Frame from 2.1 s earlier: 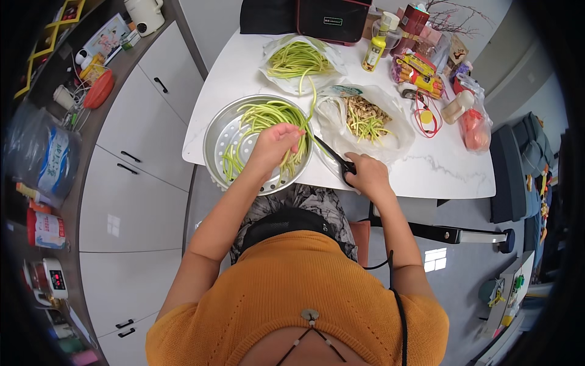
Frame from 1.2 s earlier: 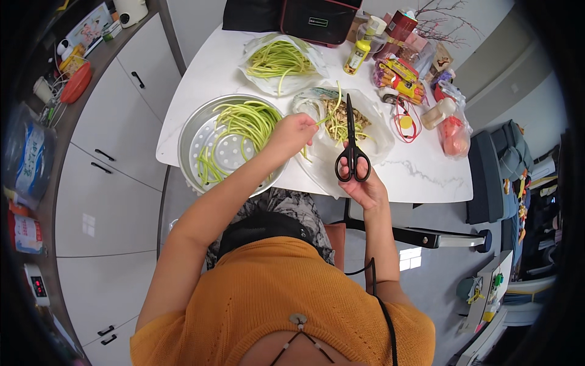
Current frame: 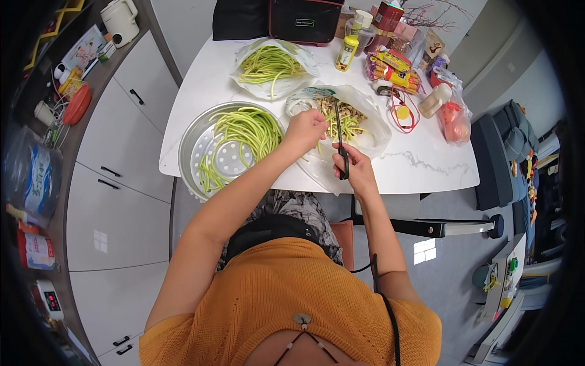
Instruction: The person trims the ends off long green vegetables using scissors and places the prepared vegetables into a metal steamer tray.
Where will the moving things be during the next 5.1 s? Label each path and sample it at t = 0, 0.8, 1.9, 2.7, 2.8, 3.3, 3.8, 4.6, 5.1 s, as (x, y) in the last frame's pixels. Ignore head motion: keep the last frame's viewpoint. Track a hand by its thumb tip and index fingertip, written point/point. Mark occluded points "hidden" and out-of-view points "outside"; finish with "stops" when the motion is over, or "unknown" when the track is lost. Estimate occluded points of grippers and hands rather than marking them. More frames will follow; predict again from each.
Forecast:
black scissors: (341, 146) (337, 155) (333, 153) (308, 169) (307, 167) (305, 161) (309, 171) stops
long green stalk: (322, 119) (299, 110) (298, 118) (205, 154) hidden hidden hidden hidden hidden
long green stalk: hidden hidden hidden (285, 134) (285, 134) (290, 138) (253, 101) (271, 175) (279, 172)
left hand: (329, 124)/(325, 126) (296, 104)/(292, 108) (307, 119)/(304, 121) (222, 163)/(217, 154) (233, 159)/(229, 150) (284, 141)/(289, 136) (252, 84)/(254, 79) (276, 146)/(281, 141) (257, 134)/(264, 133)
right hand: (333, 156)/(332, 146) (329, 171)/(329, 155) (330, 164)/(332, 155) (335, 185)/(335, 164) (335, 181)/(334, 160) (337, 171)/(335, 153) (338, 169)/(337, 160) (285, 122)/(283, 125) (277, 155)/(278, 153)

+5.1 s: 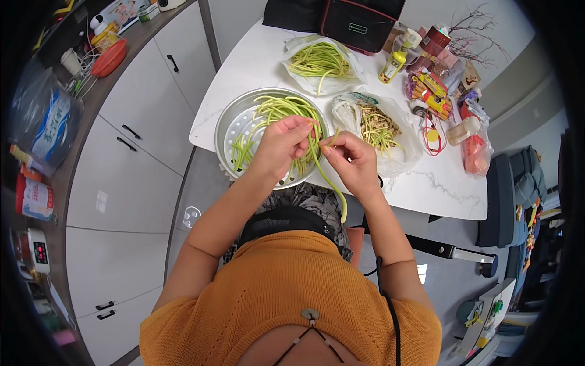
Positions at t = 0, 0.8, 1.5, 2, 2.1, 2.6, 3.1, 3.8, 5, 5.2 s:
long green stalk: (320, 167) (304, 142) (302, 133) (308, 119) (320, 134) (323, 143) (325, 148) (325, 147) (329, 150) (331, 152)
left hand: (308, 124)/(314, 125) (272, 102)/(278, 100) (268, 103)/(273, 101) (298, 122)/(297, 106) (317, 139)/(321, 125) (318, 148)/(322, 141) (326, 153)/(328, 146) (324, 150)/(326, 143) (328, 154)/(332, 145) (330, 157)/(335, 146)
right hand: (324, 149)/(325, 147) (387, 131)/(397, 125) (342, 151)/(344, 130) (350, 141)/(351, 136) (344, 143)/(345, 138) (343, 149)/(343, 143) (340, 152)/(343, 150) (358, 138)/(357, 134) (341, 153)/(342, 153) (336, 156)/(337, 153)

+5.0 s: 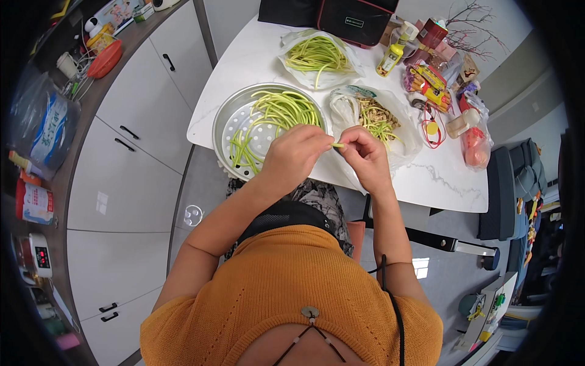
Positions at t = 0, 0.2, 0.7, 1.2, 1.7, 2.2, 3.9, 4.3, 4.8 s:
long green stalk: (327, 144) (329, 146) (243, 124) (230, 130) (228, 129) (228, 129) hidden hidden hidden
long green stalk: hidden hidden hidden hidden hidden (290, 123) (316, 127) (310, 136) (318, 135)
left hand: (326, 148)/(330, 139) (329, 150)/(334, 140) (253, 145)/(260, 140) (250, 153)/(253, 149) (305, 138)/(296, 135) (296, 117)/(294, 122) (310, 132)/(313, 127) (306, 129)/(306, 129) (326, 145)/(326, 147)
right hand: (340, 147)/(341, 146) (335, 150)/(336, 147) (381, 133)/(385, 134) (380, 133)/(380, 130) (365, 137)/(365, 135) (318, 167)/(318, 150) (329, 151)/(331, 146) (338, 148)/(338, 143) (356, 136)/(352, 131)

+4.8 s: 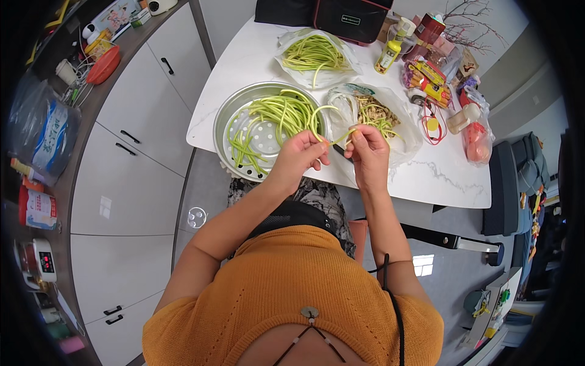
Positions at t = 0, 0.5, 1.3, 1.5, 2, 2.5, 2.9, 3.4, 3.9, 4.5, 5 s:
long green stalk: (316, 135) (319, 139) (316, 137) (313, 134) (328, 148) (323, 149) (337, 171) (321, 134) (323, 135) (320, 144) (295, 140)
left hand: (324, 144)/(325, 146) (323, 145)/(322, 151) (315, 135)/(315, 136) (313, 135)/(315, 136) (327, 157)/(329, 160) (318, 156)/(316, 154) (336, 176)/(331, 174) (317, 135)/(318, 137) (322, 136)/(326, 129) (319, 141)/(321, 140) (302, 129)/(307, 127)
right hand: (354, 134)/(350, 130) (345, 150)/(339, 139) (349, 143)/(346, 133) (348, 148)/(344, 139) (368, 130)/(353, 142) (363, 139)/(365, 147) (356, 140)/(364, 144) (342, 152)/(343, 155) (341, 151)/(347, 151) (346, 147)/(351, 149) (365, 136)/(366, 137)

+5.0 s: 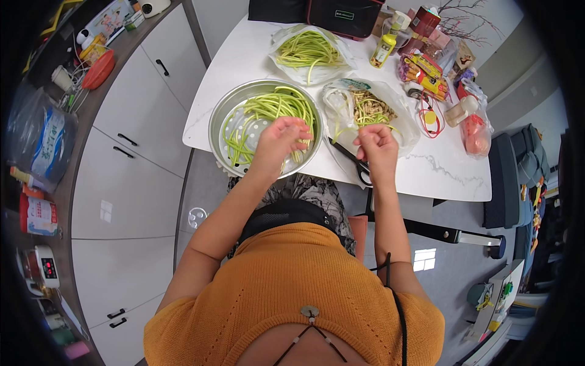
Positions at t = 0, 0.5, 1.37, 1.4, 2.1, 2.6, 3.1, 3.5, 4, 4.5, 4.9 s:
long green stalk: (291, 137) (244, 123) hidden hidden hidden hidden hidden hidden hidden hidden hidden
long green stalk: hidden hidden (286, 131) (289, 131) (306, 135) (321, 137) (323, 137) (324, 141) (284, 112) (289, 116) (292, 122)
left hand: (297, 126)/(302, 123) (256, 113)/(258, 109) (286, 132)/(286, 127) (288, 133)/(287, 129) (305, 147)/(301, 141) (318, 158)/(321, 145) (319, 155)/(318, 141) (319, 146)/(320, 134) (254, 99)/(262, 95) (264, 104)/(271, 101) (276, 107)/(282, 109)
right hand: (362, 131)/(363, 132) (368, 124)/(371, 109) (336, 135)/(330, 130) (336, 136)/(330, 130) (351, 133)/(344, 123) (359, 130)/(359, 125) (361, 124)/(358, 120) (348, 132)/(348, 125) (373, 124)/(378, 111) (337, 140)/(339, 130) (329, 143)/(333, 136)

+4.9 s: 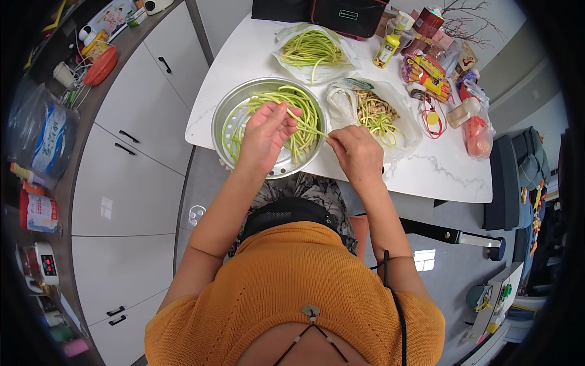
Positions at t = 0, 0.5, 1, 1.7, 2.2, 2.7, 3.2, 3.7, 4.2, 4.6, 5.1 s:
long green stalk: (296, 120) (301, 128) (302, 129) (314, 129) (309, 133) (243, 120) (236, 126) hidden hidden hidden hidden
long green stalk: hidden hidden hidden hidden hidden hidden hidden (300, 120) (337, 89) (337, 96) (323, 111)
left hand: (281, 105)/(286, 107) (284, 116)/(291, 116) (291, 118)/(291, 111) (318, 136)/(320, 132) (310, 129)/(312, 124) (241, 105)/(242, 100) (235, 119)/(234, 111) (253, 130)/(252, 127) (269, 130)/(273, 127) (310, 146)/(313, 140) (305, 127)/(306, 103)
right hand: (332, 142)/(336, 135) (345, 134)/(343, 131) (356, 130)/(355, 127) (337, 139)/(338, 135) (328, 141)/(330, 137) (379, 123)/(380, 117) (341, 119)/(340, 112) (302, 130)/(304, 126) (337, 114)/(329, 116) (338, 127)/(330, 129) (331, 145)/(324, 147)

